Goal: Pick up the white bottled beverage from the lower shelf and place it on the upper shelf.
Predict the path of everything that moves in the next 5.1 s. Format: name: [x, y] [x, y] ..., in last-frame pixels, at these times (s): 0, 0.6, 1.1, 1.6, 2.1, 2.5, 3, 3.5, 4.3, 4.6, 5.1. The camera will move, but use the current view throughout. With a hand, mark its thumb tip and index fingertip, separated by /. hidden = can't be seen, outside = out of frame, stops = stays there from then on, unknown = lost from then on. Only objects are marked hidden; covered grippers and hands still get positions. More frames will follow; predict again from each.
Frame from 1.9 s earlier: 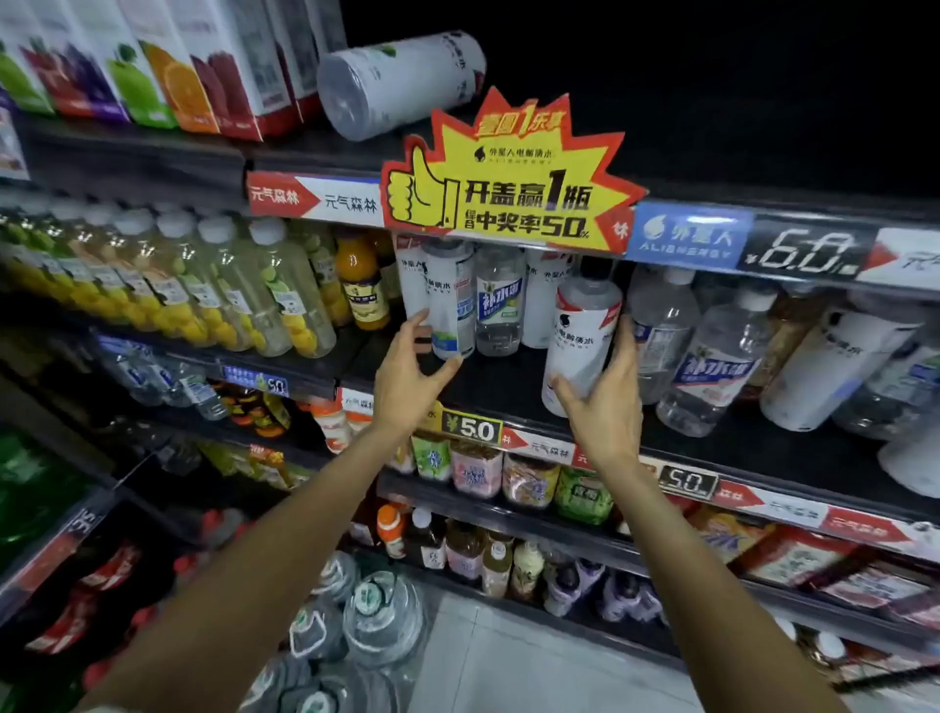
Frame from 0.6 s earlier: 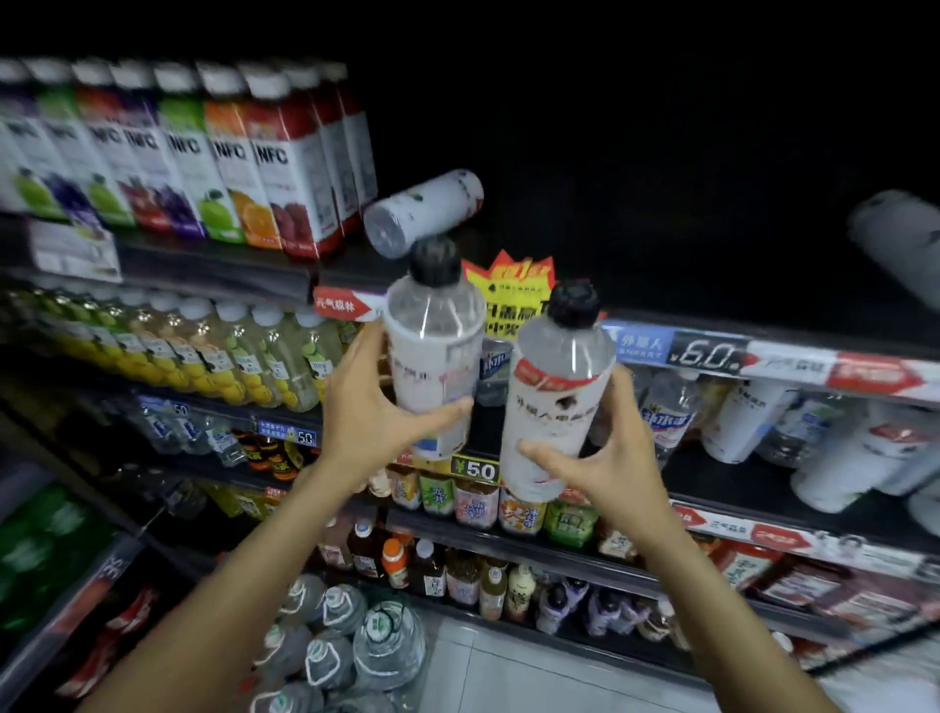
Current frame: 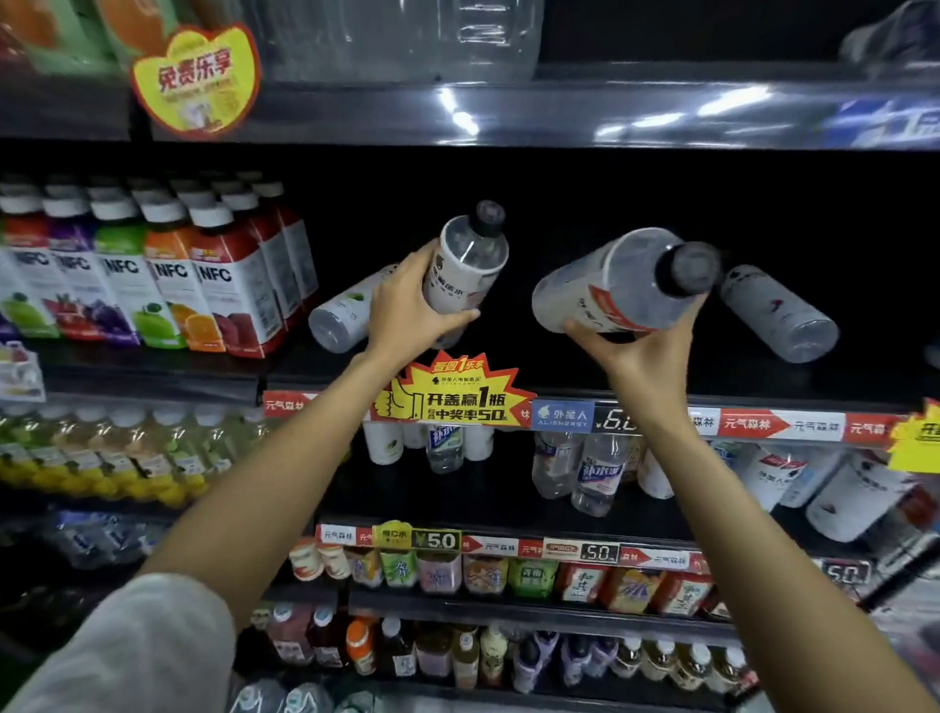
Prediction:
white bottle with blue-green label patch: [463, 265] [439, 273] [445, 256] stops
white bottle with red fruit label: [617, 285] [490, 272] [484, 258] [519, 249] stops
white bottle with lime label: [380, 436] [380, 436] [380, 436] [380, 436] [380, 436] [380, 436] [377, 439] [394, 452] [505, 419] [629, 275] [571, 266]
white bottle with lime label: [473, 437] [473, 437] [473, 437] [473, 437] [473, 437] [473, 437] [469, 418] [476, 437] [689, 425] [736, 293] [634, 283]
left hand: [481, 311]/[442, 244] [459, 288]/[403, 221] [458, 292]/[416, 215] [430, 278]/[426, 260] [414, 489]/[410, 467] [399, 455]/[349, 420] [397, 432]/[359, 399] [419, 457]/[377, 419] [534, 463]/[444, 371] [638, 329]/[584, 240] [595, 278]/[547, 234]
right hand: [562, 317]/[644, 264] [476, 281]/[526, 236] [476, 281]/[519, 232] [504, 298]/[509, 272] [493, 506]/[494, 486] [434, 460]/[471, 423] [432, 430]/[502, 399] [458, 448]/[499, 422] [613, 477]/[690, 408] [661, 330]/[758, 280] [603, 293]/[660, 262]

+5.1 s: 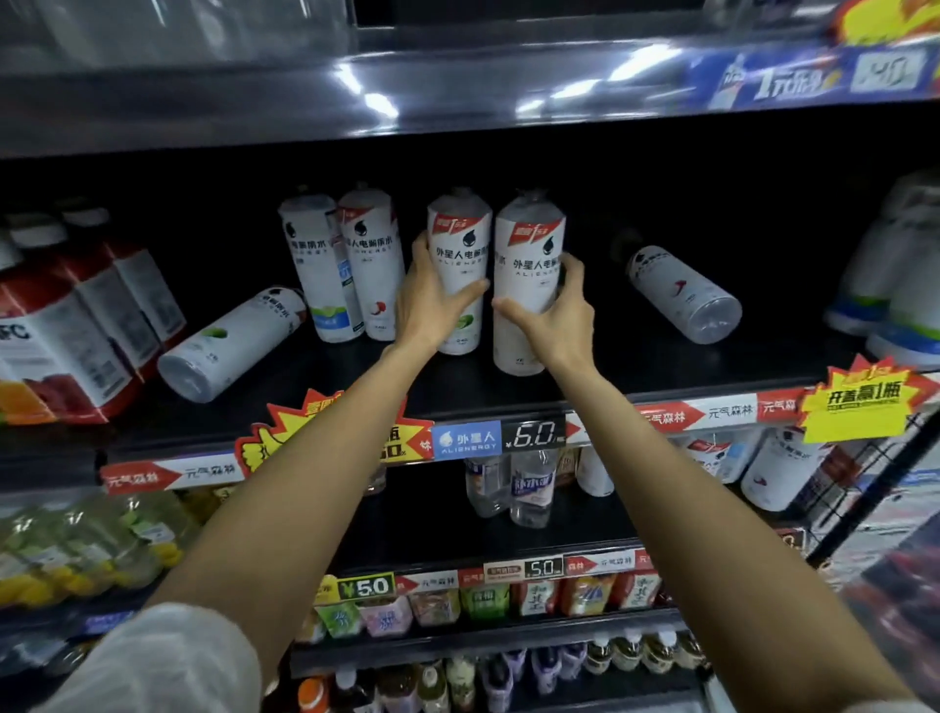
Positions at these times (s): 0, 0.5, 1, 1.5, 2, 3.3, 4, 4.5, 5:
white bottle with lime label: [526, 282] [505, 279] [489, 282] stops
white bottle with blue back panel: [593, 470] [593, 470] [593, 470] [593, 470] [613, 439] [720, 418] [585, 282] [580, 269] [567, 244]
white bottle with lime label: [693, 465] [693, 465] [693, 465] [693, 465] [693, 465] [863, 442] [657, 277] [629, 265] [614, 253]
left hand: [487, 280]/[430, 237] [459, 268]/[410, 233] [450, 297]/[437, 270] [519, 548]/[521, 522] [633, 470]/[584, 430] [775, 463]/[674, 378] [628, 270]/[546, 214] [597, 316]/[545, 235] [583, 275]/[545, 234]
right hand: [493, 298]/[552, 256] [482, 309]/[539, 260] [486, 328]/[532, 278] [582, 545]/[582, 530] [674, 486]/[730, 455] [814, 507]/[935, 411] [634, 278]/[689, 219] [606, 305]/[667, 240] [607, 295]/[649, 238]

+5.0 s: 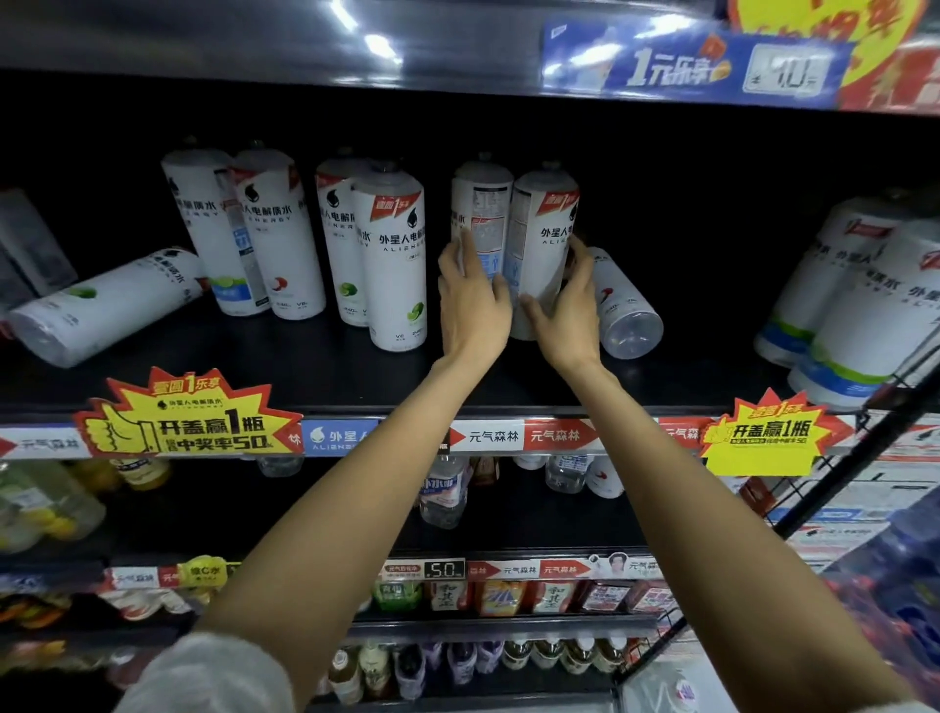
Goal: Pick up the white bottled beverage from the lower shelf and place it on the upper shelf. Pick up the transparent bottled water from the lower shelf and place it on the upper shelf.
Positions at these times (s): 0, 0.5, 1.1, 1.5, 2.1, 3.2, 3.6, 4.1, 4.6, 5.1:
white bottle with blue back panel: [482, 235] [459, 229] [458, 265] stops
white bottle with lime label: [539, 250] [510, 242] [506, 285] stops
clear bottle with blue-orange label: [395, 470] [395, 470] [395, 470] [395, 470] [381, 486] [462, 547] hidden outside outside outside
clear bottle with blue-pink label: [444, 491] [444, 491] [444, 491] [444, 491] [442, 482] [637, 607] outside outside outside outside
left hand: [496, 271]/[459, 221] [495, 280]/[464, 245] [438, 547]/[444, 527] [411, 488]/[355, 435] [400, 504]/[363, 469] [505, 574]/[456, 435] outside outside outside outside
right hand: [523, 294]/[573, 238] [502, 319]/[531, 253] [517, 557]/[520, 519] [451, 507]/[484, 462] [423, 497]/[474, 447] [590, 614]/[669, 468] outside outside outside outside

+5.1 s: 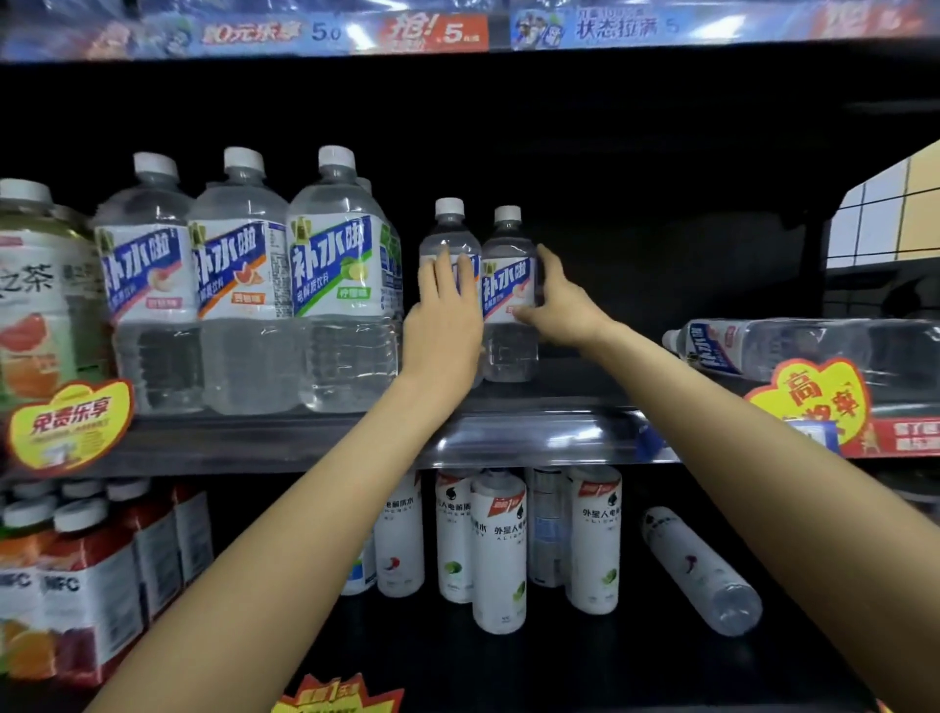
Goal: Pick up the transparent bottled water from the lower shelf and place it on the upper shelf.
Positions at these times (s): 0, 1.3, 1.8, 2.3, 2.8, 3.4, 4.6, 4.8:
brown bottled beverage: outside outside outside outside outside outside [644, 293] [649, 295]
clear bottle with blue-green label: outside outside outside outside outside outside [705, 284] [706, 287]
left hand: [479, 338]/[455, 249] outside outside/[520, 697] outside/[551, 686] outside outside/[744, 611] [676, 288]/[592, 241] [669, 319]/[592, 239]
right hand: [515, 310]/[542, 246] outside outside outside outside outside [710, 286]/[707, 264] [716, 283]/[721, 238]

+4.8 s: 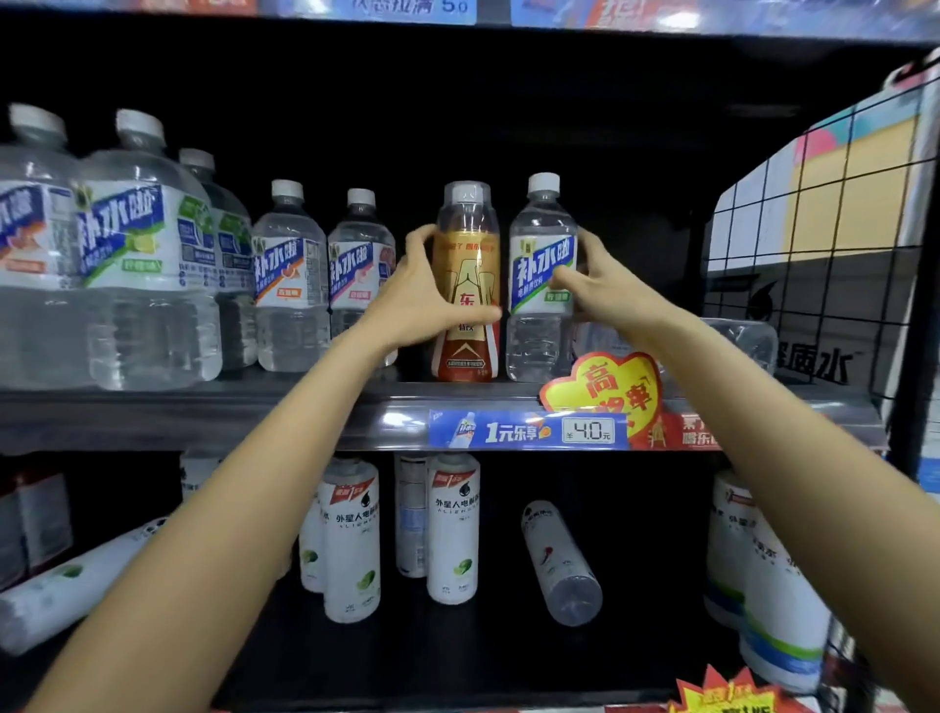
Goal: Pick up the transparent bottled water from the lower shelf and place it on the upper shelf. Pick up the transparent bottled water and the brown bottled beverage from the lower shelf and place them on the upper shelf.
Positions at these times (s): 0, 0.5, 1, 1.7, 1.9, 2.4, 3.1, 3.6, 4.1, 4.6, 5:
brown bottled beverage: [467, 284] [490, 286] [480, 311] stops
clear bottle with blue-green label: [540, 279] [554, 282] stops
white bottle with lime label: outside outside outside outside outside outside outside outside outside outside [418, 572]
left hand: [495, 310]/[434, 226] [502, 335]/[452, 222] [515, 328]/[516, 307] outside outside outside/[347, 680] outside/[331, 658] outside/[336, 676] outside outside [460, 609]/[393, 529]
right hand: [548, 275]/[566, 232] [530, 309]/[584, 204] [597, 358]/[591, 329] outside outside outside/[439, 690] outside/[392, 686] outside outside outside outside/[631, 667]

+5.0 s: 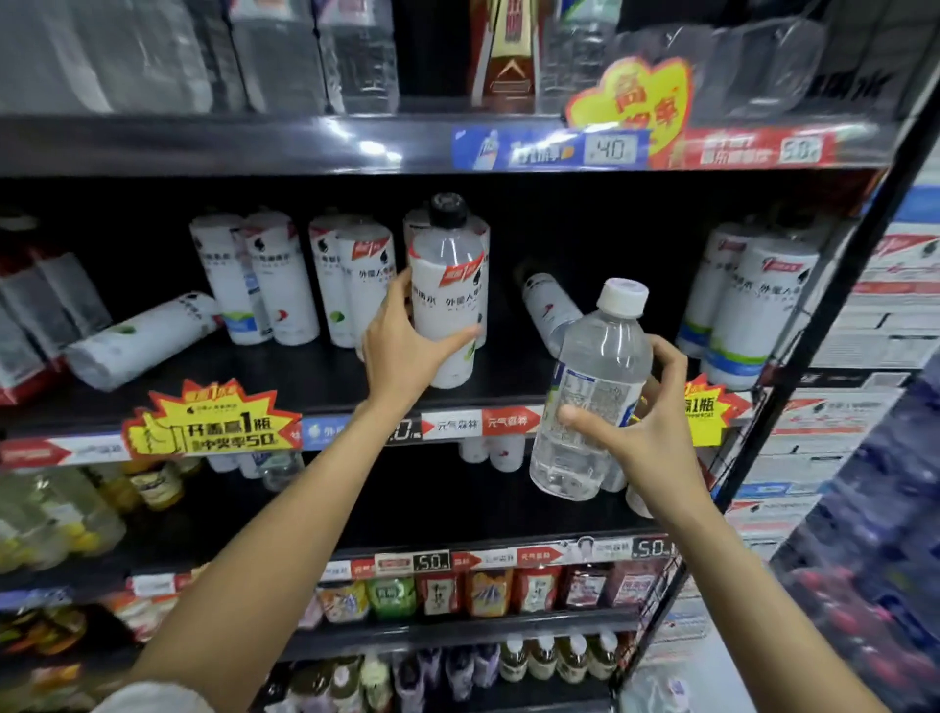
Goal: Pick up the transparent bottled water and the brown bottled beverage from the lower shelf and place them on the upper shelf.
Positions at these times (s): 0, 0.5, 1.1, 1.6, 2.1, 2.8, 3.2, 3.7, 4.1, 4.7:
white bottle with lime label: [446, 294] [443, 311] [447, 318] stops
clear bottle with blue-green label: [592, 393] [565, 301] outside outside outside hidden hidden hidden hidden hidden
clear bottle with blue-green label: [279, 461] [279, 461] [279, 461] [279, 461] [279, 461] [279, 461] [279, 461] [273, 433] [275, 439] [283, 478]
white bottle with red fruit label: [355, 430] [355, 430] [355, 430] [355, 430] [355, 430] [355, 430] [355, 430] [355, 430] [349, 415] [344, 488]
left hand: [483, 323]/[416, 272] [471, 330]/[432, 300] [347, 109]/[336, 81] [336, 103]/[336, 87] [330, 100]/[330, 84] [338, 531]/[349, 511] [289, 514]/[261, 490] [302, 457]/[251, 437] [298, 466]/[260, 448] [309, 499]/[267, 476]
right hand: [561, 416]/[627, 337] [542, 309]/[595, 224] outside outside outside [435, 547]/[430, 527] [344, 521]/[342, 491] [338, 446]/[357, 418] [331, 418]/[375, 387] [337, 507]/[367, 458]

